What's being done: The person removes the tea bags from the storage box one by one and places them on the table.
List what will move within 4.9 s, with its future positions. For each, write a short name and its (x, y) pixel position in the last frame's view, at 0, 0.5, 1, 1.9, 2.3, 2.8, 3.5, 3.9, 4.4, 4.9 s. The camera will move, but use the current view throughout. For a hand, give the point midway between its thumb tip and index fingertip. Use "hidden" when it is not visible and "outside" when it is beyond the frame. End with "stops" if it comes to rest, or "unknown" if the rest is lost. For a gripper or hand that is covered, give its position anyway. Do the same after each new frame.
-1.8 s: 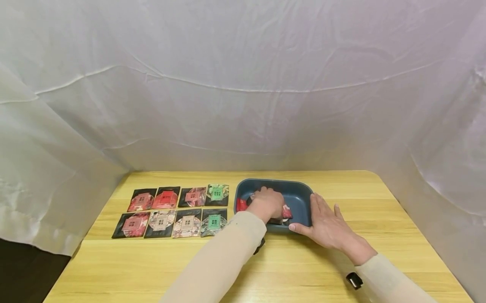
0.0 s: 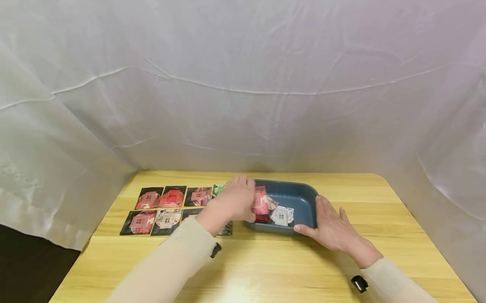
pink and black tea bag: (260, 202) (223, 214) (223, 251) (224, 255) stops
beige and black tea bag: (271, 203) (271, 203) (271, 203) (271, 203) (271, 203) (271, 203) (271, 203) (276, 205) (288, 213) (288, 211)
left hand: (254, 201) (217, 215) (218, 249) (220, 255) (221, 255) (226, 238) (270, 209) (274, 217) (283, 211) (285, 218)

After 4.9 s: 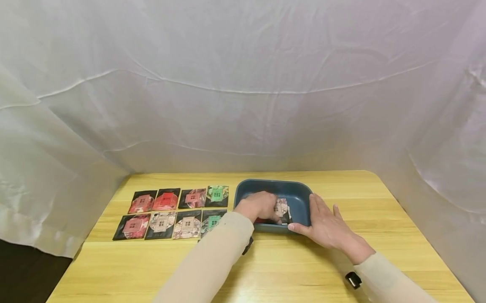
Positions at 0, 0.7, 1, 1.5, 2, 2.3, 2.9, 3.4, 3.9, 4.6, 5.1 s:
beige and black tea bag: (281, 210) (284, 210) (286, 207) (285, 205) (275, 204) (265, 204) (224, 203) (184, 233) (179, 256) stops
left hand: (279, 217) (283, 212) (285, 209) (283, 206) (274, 205) (264, 209) (225, 213) (184, 240) (182, 259) stops

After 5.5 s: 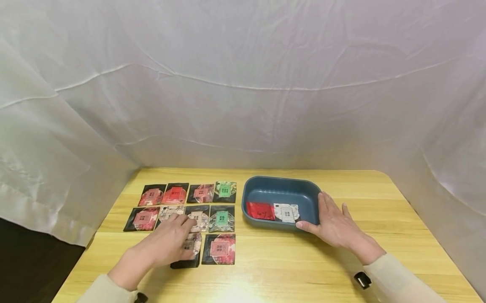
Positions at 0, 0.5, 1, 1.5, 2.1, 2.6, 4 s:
bright red tea bag: (261, 211) (261, 211) (261, 211) (270, 210) (271, 209) (273, 207) (273, 198)
left hand: (198, 238) (250, 209) (267, 206) (266, 207) (272, 203) (270, 213) (272, 196)

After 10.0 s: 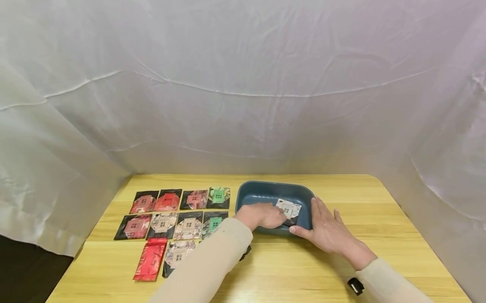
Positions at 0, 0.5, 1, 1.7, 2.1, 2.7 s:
white and black tea bag: (287, 211) (269, 212) (271, 212) (273, 213) (273, 213) (273, 202)
left hand: (287, 214) (264, 216) (273, 211) (273, 215) (274, 214) (274, 203)

